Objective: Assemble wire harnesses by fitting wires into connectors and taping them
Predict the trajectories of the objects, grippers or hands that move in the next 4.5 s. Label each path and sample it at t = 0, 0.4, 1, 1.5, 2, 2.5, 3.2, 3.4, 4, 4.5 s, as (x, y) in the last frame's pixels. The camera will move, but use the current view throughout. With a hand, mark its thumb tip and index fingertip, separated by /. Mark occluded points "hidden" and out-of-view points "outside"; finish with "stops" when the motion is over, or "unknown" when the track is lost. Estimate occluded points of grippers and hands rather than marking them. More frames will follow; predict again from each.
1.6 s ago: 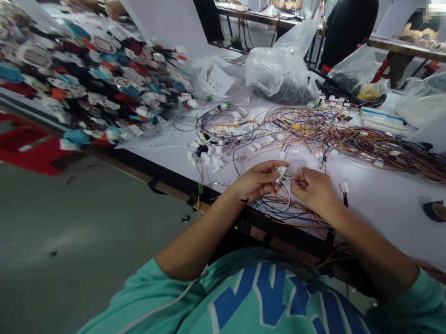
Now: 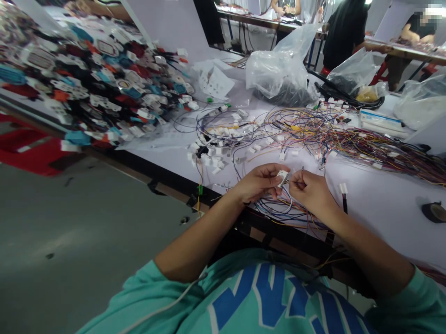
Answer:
white multi-pin connector: (282, 175) (283, 175) (283, 175) (281, 171) (282, 173) (283, 174) (284, 175) (284, 174) (284, 175) (311, 150)
bundle of thin colored wires: (290, 210) (291, 210) (291, 210) (293, 207) (292, 209) (291, 210) (291, 210) (291, 210) (292, 211) (313, 207)
left hand: (284, 181)/(289, 172) (285, 181)/(289, 173) (286, 180)/(289, 171) (281, 175)/(287, 167) (282, 178)/(286, 169) (283, 179)/(287, 170) (289, 183)/(289, 172) (288, 182)/(289, 172) (289, 182)/(290, 173) (297, 191)/(296, 179)
right hand: (292, 185)/(293, 189) (289, 181)/(289, 186) (290, 180)/(291, 186) (299, 167)/(287, 163) (294, 179)/(293, 179) (293, 182)/(292, 183) (290, 184)/(291, 189) (291, 183)/(291, 187) (291, 183)/(291, 189) (316, 157)/(317, 160)

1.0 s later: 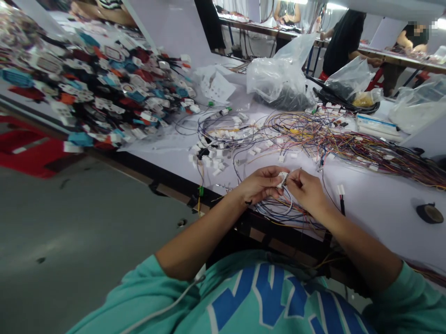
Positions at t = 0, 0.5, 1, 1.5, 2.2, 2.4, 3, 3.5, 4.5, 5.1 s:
white multi-pin connector: (282, 176) (280, 173) (281, 174) (282, 176) (283, 177) (283, 176) (284, 176) (309, 152) (334, 151) (335, 151)
bundle of thin colored wires: (290, 211) (292, 208) (291, 209) (290, 211) (290, 211) (290, 211) (291, 212) (311, 207) (311, 204) (313, 202)
left hand: (285, 181)/(288, 173) (280, 177)/(286, 169) (281, 179)/(285, 171) (282, 180)/(286, 172) (288, 184)/(288, 174) (287, 183)/(288, 174) (288, 183)/(289, 174) (295, 192)/(295, 181) (243, 142)/(245, 143) (237, 99)/(236, 99)
right hand: (289, 182)/(289, 187) (298, 168)/(286, 165) (292, 180)/(292, 181) (292, 184)/(291, 185) (289, 185)/(290, 190) (290, 184)/(290, 189) (289, 184)/(290, 190) (314, 159)/(315, 162) (336, 159)/(339, 157) (337, 159)/(341, 157)

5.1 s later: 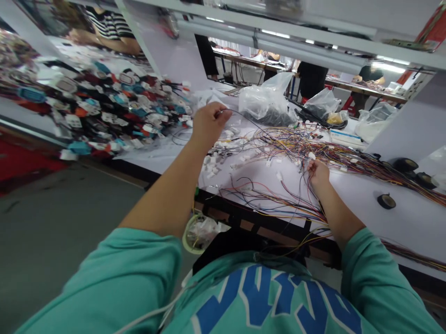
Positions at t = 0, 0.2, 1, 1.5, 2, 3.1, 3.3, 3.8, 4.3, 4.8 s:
white multi-pin connector: (311, 156) (313, 157) (314, 157) hidden hidden (301, 161) stops
bundle of thin colored wires: (296, 201) (298, 202) (297, 203) (288, 207) (278, 212) (292, 205) (289, 203) (274, 203) (286, 206) (289, 206)
left hand: (230, 115)/(229, 116) (224, 110)/(219, 109) (218, 158)/(213, 167) (233, 252)/(233, 261) (230, 202)/(233, 208) (264, 179)/(264, 180) (251, 170)/(251, 171) (232, 156)/(236, 156) (267, 192)/(269, 191) (266, 192)/(266, 194)

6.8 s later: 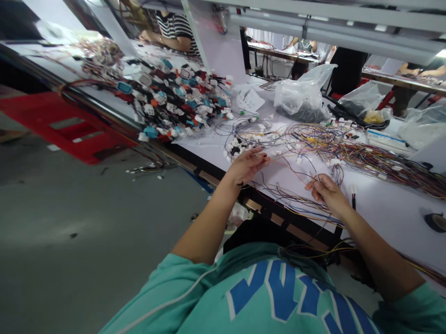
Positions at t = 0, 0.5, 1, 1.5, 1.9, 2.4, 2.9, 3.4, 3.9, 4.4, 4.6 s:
bundle of thin colored wires: (307, 203) (311, 207) (308, 205) (307, 203) (314, 207) (324, 209) (317, 206) (299, 203) (319, 209) (324, 210) (324, 210)
left hand: (263, 160)/(262, 151) (297, 174)/(300, 174) (273, 150)/(275, 144) (262, 179)/(266, 179) (286, 195)/(289, 189) (308, 200)/(305, 202) (288, 176)/(286, 178) (275, 165)/(276, 167) (304, 207)/(301, 209) stops
right hand: (314, 182)/(314, 186) (315, 182)/(314, 184) (304, 182)/(306, 189) (322, 168)/(321, 175) (315, 170)/(314, 176) (316, 177)/(315, 176) (311, 186)/(310, 179) (304, 192)/(301, 188) (317, 176)/(315, 182) stops

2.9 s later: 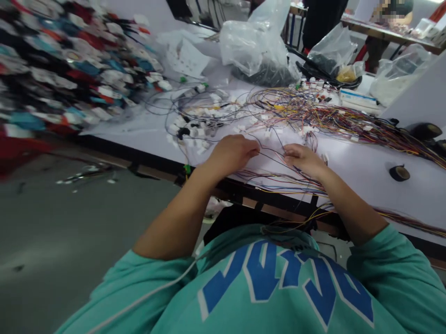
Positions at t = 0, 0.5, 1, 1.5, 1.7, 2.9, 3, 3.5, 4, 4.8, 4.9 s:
bundle of thin colored wires: (291, 180) (271, 180) (292, 183) (298, 182) (298, 182) (302, 181) (303, 181) (302, 181) (302, 183) (303, 188) (305, 187)
left hand: (254, 153)/(255, 156) (236, 142)/(238, 145) (277, 183)/(275, 185) (276, 181)/(273, 185) (277, 181)/(274, 183) (282, 173)/(279, 173) (283, 172)/(280, 173) (281, 179)/(282, 173) (282, 175)/(278, 168) (286, 195)/(284, 189) (295, 189)/(289, 187)
right hand: (283, 160)/(281, 153) (274, 167)/(272, 163) (285, 148)/(285, 155) (287, 147)/(287, 154) (286, 148)/(288, 154) (288, 148)/(289, 153) (289, 148)/(290, 152) (294, 147)/(294, 153) (293, 147)/(294, 152) (299, 138)/(296, 144) (300, 139)/(296, 145)

